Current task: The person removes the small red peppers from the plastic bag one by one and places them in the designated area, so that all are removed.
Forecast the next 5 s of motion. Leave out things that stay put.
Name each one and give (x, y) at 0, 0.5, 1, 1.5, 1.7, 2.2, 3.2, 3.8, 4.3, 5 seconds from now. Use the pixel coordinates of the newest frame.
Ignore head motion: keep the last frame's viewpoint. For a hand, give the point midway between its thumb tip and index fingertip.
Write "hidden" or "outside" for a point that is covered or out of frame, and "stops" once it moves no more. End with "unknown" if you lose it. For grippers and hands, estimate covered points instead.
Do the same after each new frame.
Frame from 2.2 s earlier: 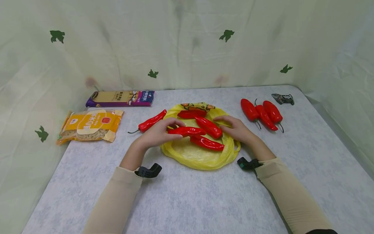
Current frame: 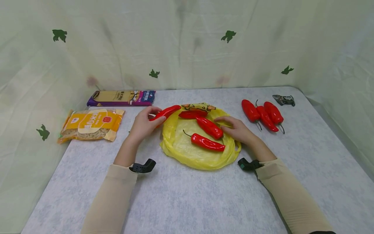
red pepper: (165, 112) (160, 111) (157, 114) (153, 118) (152, 119) (151, 121) (152, 118) (148, 118) stops
left hand: (158, 114) (153, 112) (151, 114) (151, 118) (152, 120) (153, 122) (152, 118) (159, 113) (167, 116) (172, 121)

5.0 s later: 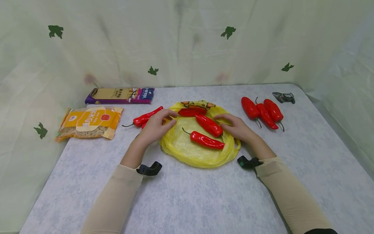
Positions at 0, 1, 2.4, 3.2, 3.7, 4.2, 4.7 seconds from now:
left hand: (172, 119) (175, 120) (184, 133) (184, 135) stops

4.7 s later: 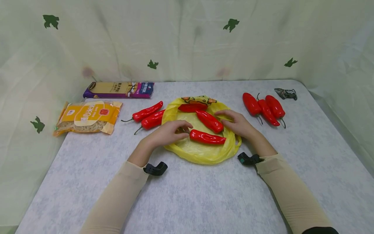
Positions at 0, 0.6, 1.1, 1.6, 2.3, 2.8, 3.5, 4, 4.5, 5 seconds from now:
red pepper: (206, 138) (207, 139) (207, 139) (207, 139) (206, 141) (206, 142) (190, 117) (165, 111) (153, 122) (148, 125)
left hand: (185, 132) (187, 134) (192, 136) (194, 137) (198, 141) (197, 142) (180, 119) (156, 112) (145, 121) (139, 128)

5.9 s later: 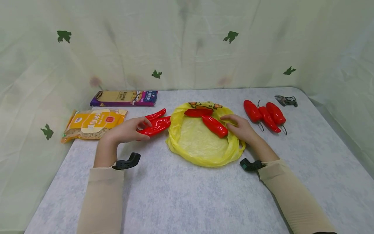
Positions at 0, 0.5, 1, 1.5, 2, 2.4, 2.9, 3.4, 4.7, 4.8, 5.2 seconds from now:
red pepper: (216, 127) (216, 127) (216, 127) (216, 127) (216, 127) (216, 127) (217, 128) (212, 133) (193, 132) (191, 132) (180, 128)
left hand: (145, 133) (143, 133) (145, 128) (154, 116) (183, 120) (203, 126) (211, 130) (209, 133) (186, 134) (184, 133) (174, 127)

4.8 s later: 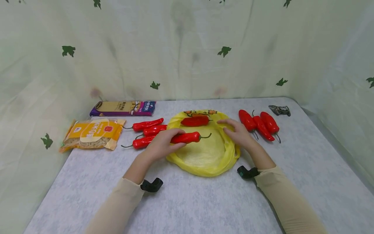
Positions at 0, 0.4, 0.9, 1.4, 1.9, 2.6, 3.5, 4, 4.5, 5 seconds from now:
red pepper: (185, 138) (174, 134) (161, 130) (152, 137) (148, 145) (147, 147) (144, 149) stops
left hand: (180, 140) (170, 134) (158, 130) (148, 138) (145, 146) (144, 143) (156, 133) (171, 133) (186, 125) (189, 121)

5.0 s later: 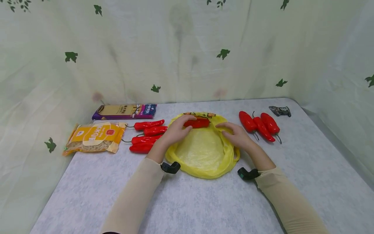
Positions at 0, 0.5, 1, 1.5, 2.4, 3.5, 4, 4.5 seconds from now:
red pepper: (197, 123) (198, 123) (197, 124) (198, 129) (197, 135) (189, 134) (173, 141) (156, 143)
left hand: (189, 123) (192, 125) (192, 128) (191, 130) (190, 137) (181, 137) (164, 144) (149, 145)

